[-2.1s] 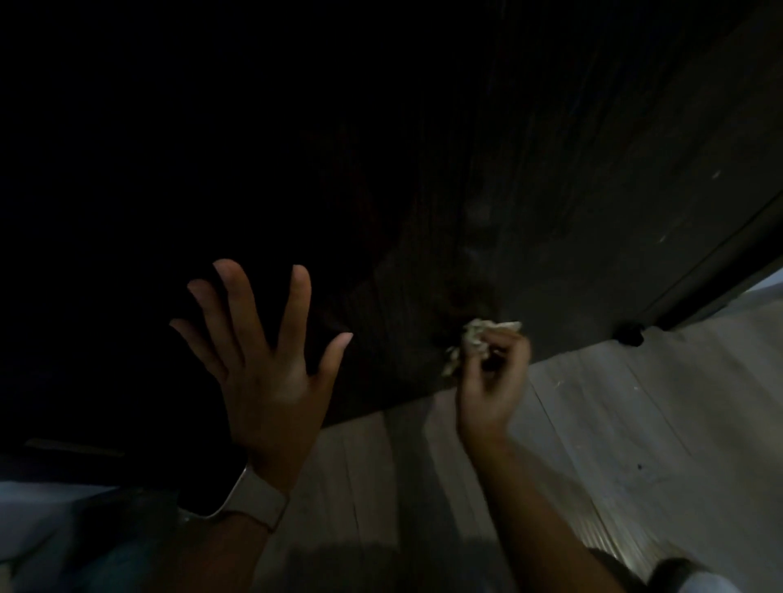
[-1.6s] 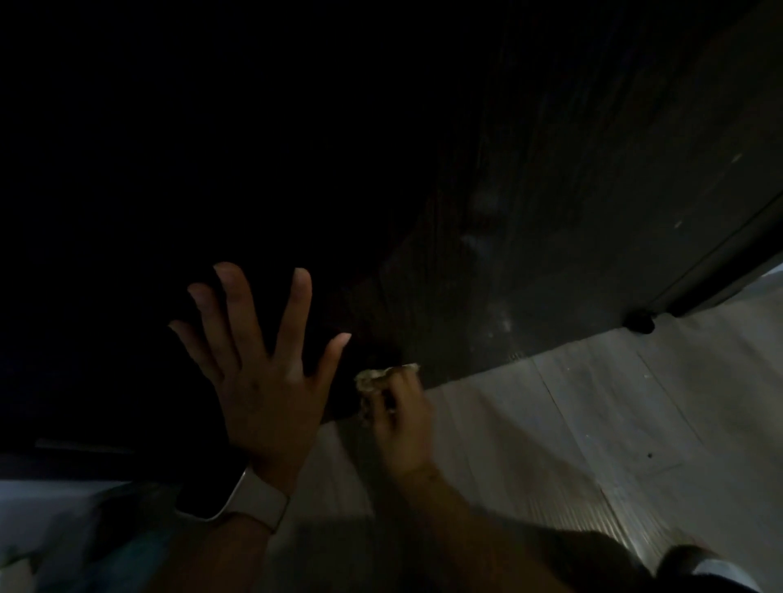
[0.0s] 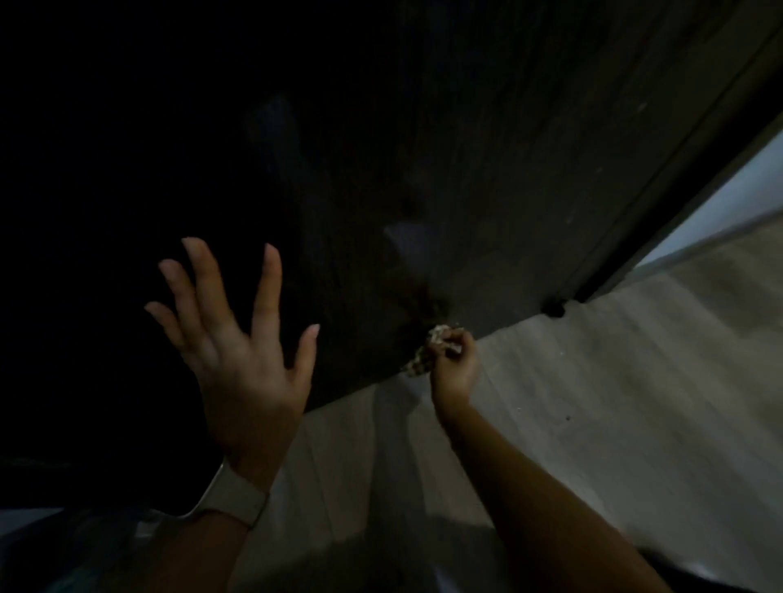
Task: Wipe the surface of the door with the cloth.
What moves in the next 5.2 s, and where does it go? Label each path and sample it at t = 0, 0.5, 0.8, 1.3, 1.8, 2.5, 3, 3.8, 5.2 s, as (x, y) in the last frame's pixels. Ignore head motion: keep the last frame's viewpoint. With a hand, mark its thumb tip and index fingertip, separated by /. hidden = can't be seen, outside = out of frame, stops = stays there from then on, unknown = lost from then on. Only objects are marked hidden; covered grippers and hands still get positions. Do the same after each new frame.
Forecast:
checkered cloth: (436, 344) (485, 317) (509, 282) (579, 178) (591, 169) (545, 252) (540, 265) (440, 350) (659, 158)
left hand: (311, 312)/(256, 240) (471, 245)/(536, 137) (478, 229)/(509, 132) (513, 228)/(535, 127) (455, 246)/(536, 122) (455, 240)/(538, 122) (492, 251)/(570, 154) (489, 260)/(559, 179) (502, 266)/(567, 179)
right hand: (438, 350)/(438, 343) (496, 313)/(495, 312) unknown

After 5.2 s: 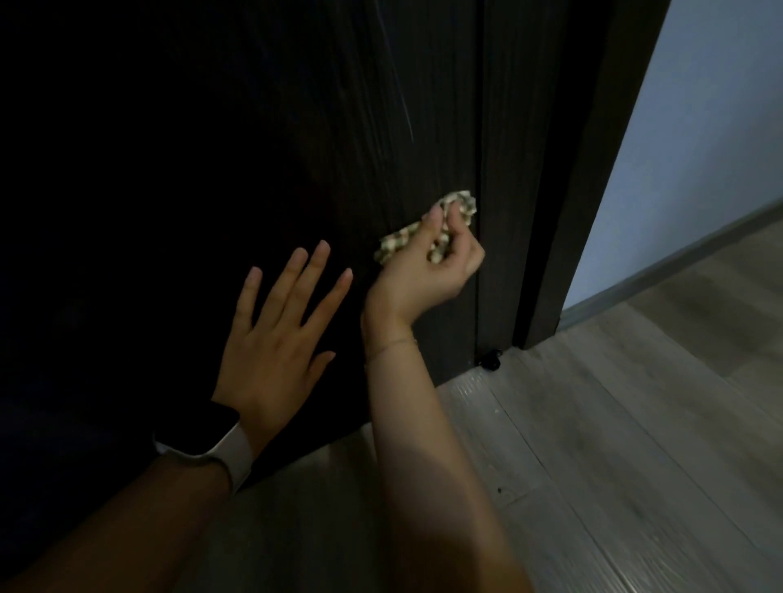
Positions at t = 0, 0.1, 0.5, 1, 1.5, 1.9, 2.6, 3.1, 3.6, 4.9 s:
checkered cloth: (428, 229) (431, 229) (447, 171) (436, 131) (406, 41) hidden outside hidden hidden hidden
left hand: (320, 348)/(338, 264) (313, 342)/(324, 251) (219, 219)/(120, 17) (195, 97)/outside (195, 92)/outside (195, 101)/outside (177, 61)/outside unknown
right hand: (433, 212)/(446, 198) (437, 219)/(448, 209) (449, 156)/(458, 143) (440, 185)/(411, 124) (405, 91)/(367, 42) outside outside unknown

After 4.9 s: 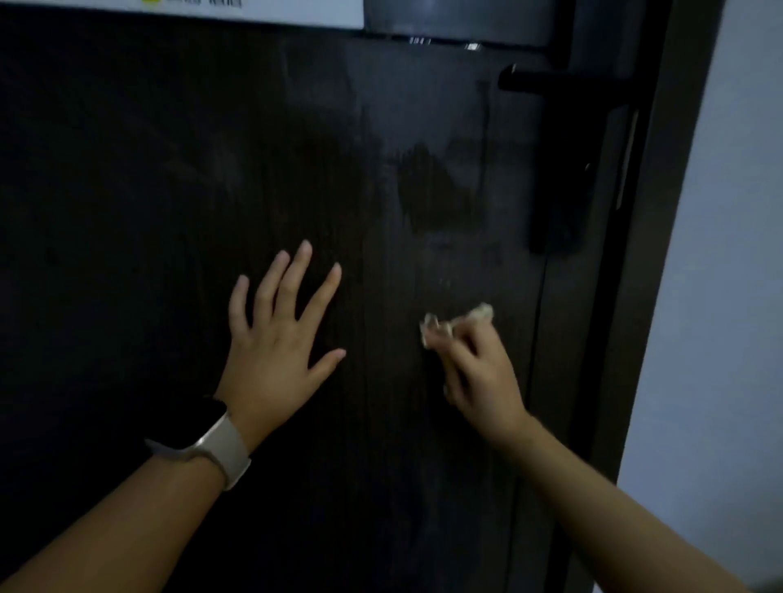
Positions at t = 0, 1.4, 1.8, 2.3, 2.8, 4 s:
checkered cloth: (448, 325) (391, 45) (502, 58) (424, 126) (353, 308) (343, 470)
left hand: (340, 347)/(329, 266) (330, 260)/(292, 157) (326, 258)/(282, 159) (326, 257)/(280, 155) (297, 343)/(283, 226) (278, 439)/(258, 334)
right hand: (447, 352)/(430, 328) (367, 116)/(355, 54) (481, 119)/(468, 77) (425, 178)/(402, 155) (367, 351)/(346, 325) (356, 493)/(337, 487)

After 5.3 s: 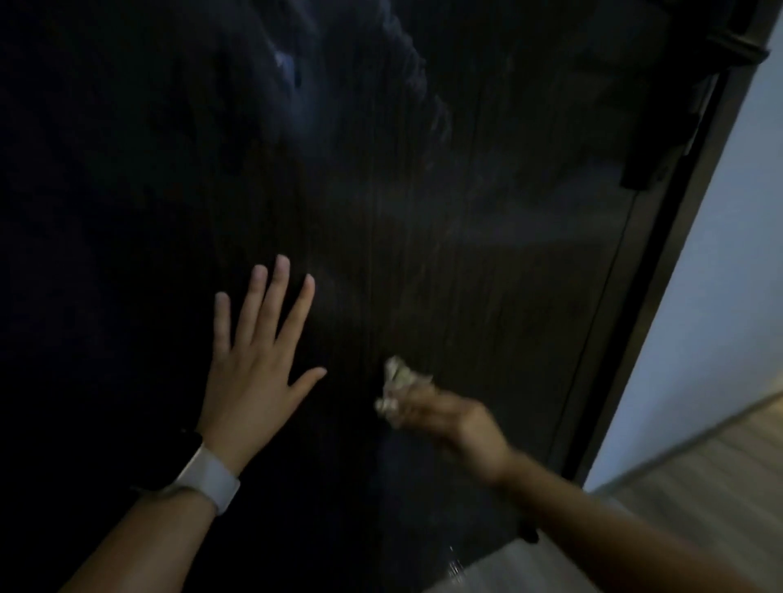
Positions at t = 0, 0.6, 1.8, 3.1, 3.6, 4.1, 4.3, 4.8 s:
checkered cloth: (399, 389) (368, 342) (691, 211) (642, 244) (741, 16) (747, 19) outside outside
left hand: (317, 370)/(300, 272) (316, 369)/(292, 274) (609, 249)/(621, 182) (606, 239)/(622, 159) (599, 240)/(618, 151) (593, 247)/(607, 154) stops
right hand: (412, 416)/(387, 400) (369, 390)/(348, 364) (685, 223)/(695, 201) (633, 266)/(638, 241) (723, 45)/(717, 30) (724, 52)/(712, 49) outside outside/(730, 1)

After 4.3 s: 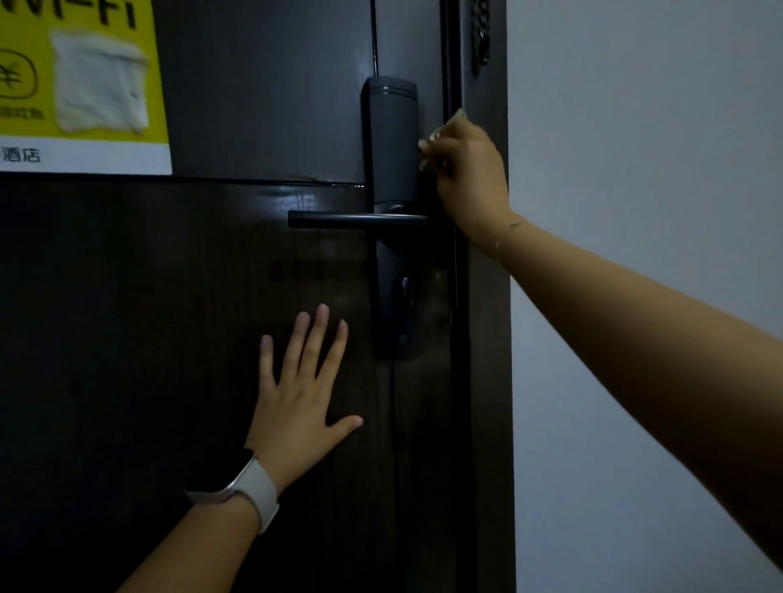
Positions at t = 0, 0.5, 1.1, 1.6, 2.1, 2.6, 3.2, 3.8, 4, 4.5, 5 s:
checkered cloth: (440, 132) (438, 141) (448, 447) (426, 412) (426, 532) (412, 515) (370, 382) (370, 420) (333, 434) (314, 380) (287, 419)
left hand: (355, 425)/(333, 323) (354, 421)/(333, 321) (361, 481)/(358, 403) (354, 527)/(342, 454) (347, 528)/(342, 455) (318, 538)/(312, 447) (318, 535)/(296, 446) (283, 531)/(270, 445) (238, 539)/(219, 443) (227, 555)/(212, 443) (165, 588)/(146, 455)
right hand: (431, 157)/(426, 158) (432, 162)/(429, 165) (447, 481)/(427, 450) (424, 431)/(419, 415) (439, 572)/(407, 539) (407, 556)/(391, 522) (370, 407)/(364, 387) (366, 443)/(363, 418) (327, 457)/(318, 430) (317, 409)/(310, 381) (299, 442)/(286, 412)

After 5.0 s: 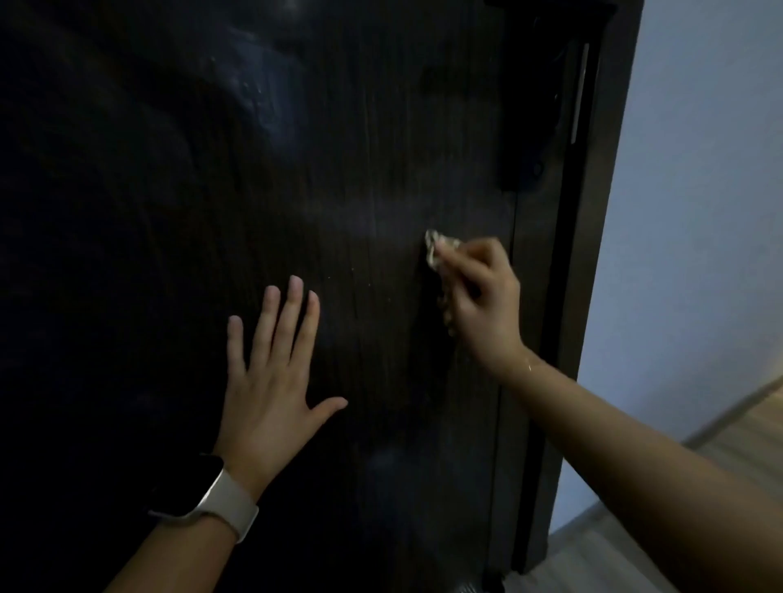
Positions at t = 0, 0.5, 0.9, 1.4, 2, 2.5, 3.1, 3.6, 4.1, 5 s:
checkered cloth: (438, 248) (397, 334) (282, 381) (301, 313) outside outside outside outside outside (460, 544)
left hand: (338, 402)/(302, 290) (322, 433)/(332, 343) (244, 415)/(202, 311) (233, 422)/(204, 315) outside outside outside outside outside (348, 582)/(333, 547)
right hand: (451, 269)/(439, 240) (419, 352)/(393, 331) (305, 404)/(276, 377) (319, 349)/(297, 315) outside outside outside outside outside (488, 517)/(479, 510)

